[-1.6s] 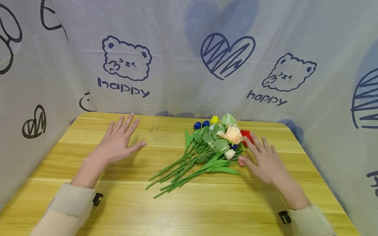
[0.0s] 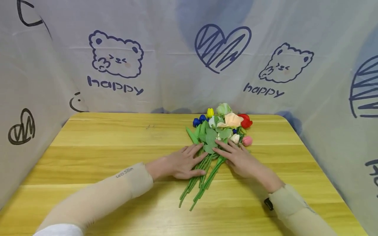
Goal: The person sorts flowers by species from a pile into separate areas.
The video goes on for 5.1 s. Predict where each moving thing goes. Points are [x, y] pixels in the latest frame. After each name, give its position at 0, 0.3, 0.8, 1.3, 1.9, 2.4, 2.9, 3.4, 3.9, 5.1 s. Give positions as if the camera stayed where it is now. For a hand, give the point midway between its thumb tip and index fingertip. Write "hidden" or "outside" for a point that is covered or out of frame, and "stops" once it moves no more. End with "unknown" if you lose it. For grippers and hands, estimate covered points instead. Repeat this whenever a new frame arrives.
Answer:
bunch of artificial flowers: [214, 144] [223, 144] [239, 143] [255, 143] [264, 141] stops
pink tulip: [220, 163] [234, 162] [253, 159] [270, 157] [282, 155] [281, 156] [281, 156] [281, 156] [281, 156] [285, 156]
peach rose: [217, 143] [227, 141] [244, 139] [262, 138] [270, 136] stops
pale green rose: [215, 128] [222, 128] [235, 127] [252, 128] [259, 129] stops
cream white tulip: [214, 167] [229, 166] [249, 165] [267, 165] [280, 164] stops
left hand: [205, 160] [218, 161] [236, 158] [253, 158] [267, 157] [264, 158] [260, 158] [256, 158] unknown
right hand: [216, 152] [225, 151] [238, 149] [253, 148] [263, 147] [263, 147] [269, 146] [278, 152] [277, 158] [280, 158]

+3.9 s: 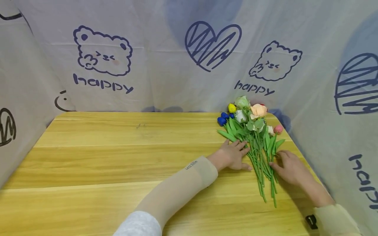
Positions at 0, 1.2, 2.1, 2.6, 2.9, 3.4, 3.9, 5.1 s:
pink tulip: [271, 155] [275, 153] [249, 124] [206, 111] [191, 113] [190, 115] [189, 116] [113, 119]
right hand: [267, 155] [270, 155] [243, 129] [202, 119] [187, 119] [186, 121] [187, 120] [246, 139]

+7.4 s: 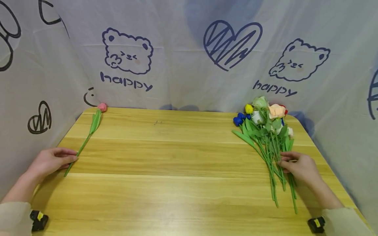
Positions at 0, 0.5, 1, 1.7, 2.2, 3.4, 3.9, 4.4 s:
peach rose: [278, 138] [280, 135] [282, 127] [252, 112] [231, 109] [214, 113] [214, 112] [204, 112]
left hand: [82, 154] [82, 154] [87, 141] [154, 126] [188, 133] [201, 145] [200, 145] [190, 146]
right hand: [273, 156] [274, 152] [271, 143] [241, 130] [221, 126] [206, 130] [206, 130] [217, 130]

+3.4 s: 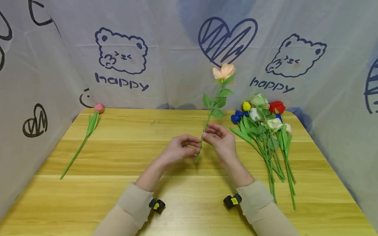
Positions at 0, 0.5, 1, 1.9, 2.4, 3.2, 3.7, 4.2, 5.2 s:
peach rose: [211, 111] [210, 111] [200, 111] [166, 127] [166, 134] [169, 137] stops
pale green rose: [268, 130] [268, 130] [268, 130] [268, 130] [268, 130] [268, 130] [271, 131] [272, 127] [221, 109]
left hand: [198, 144] [197, 144] [187, 145] [155, 154] [155, 159] [157, 161] [157, 161] [156, 151] [199, 137]
right hand: [203, 129] [203, 129] [214, 129] [268, 135] [268, 137] [266, 140] [268, 139] [267, 132] [219, 121]

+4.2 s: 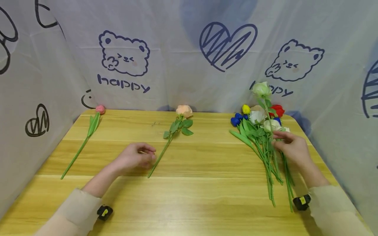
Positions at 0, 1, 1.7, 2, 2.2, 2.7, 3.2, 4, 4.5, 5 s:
pale green rose: [271, 128] [222, 111] [210, 115] [209, 115] [210, 115] [208, 114] [188, 114] [162, 125] [163, 134] [164, 135]
left hand: [156, 152] [199, 138] [201, 144] [201, 145] [201, 145] [198, 144] [180, 143] [153, 147] [153, 154] [157, 157]
right hand: [266, 135] [219, 123] [206, 126] [205, 126] [205, 126] [206, 126] [223, 129] [269, 148] [277, 162] [280, 160]

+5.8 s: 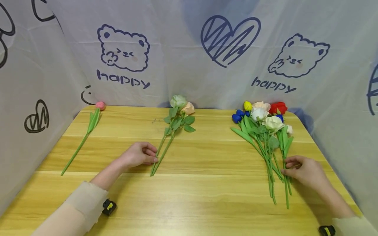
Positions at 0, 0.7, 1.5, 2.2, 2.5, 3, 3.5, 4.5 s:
cream white tulip: [284, 159] [285, 159] [289, 148] [237, 121] [211, 117] [203, 119] [203, 121] [179, 112]
left hand: [158, 154] [158, 154] [156, 152] [178, 133] [193, 137] [196, 144] [196, 145] [173, 140]
right hand: [276, 163] [280, 161] [281, 150] [233, 127] [210, 125] [201, 125] [200, 127] [223, 125]

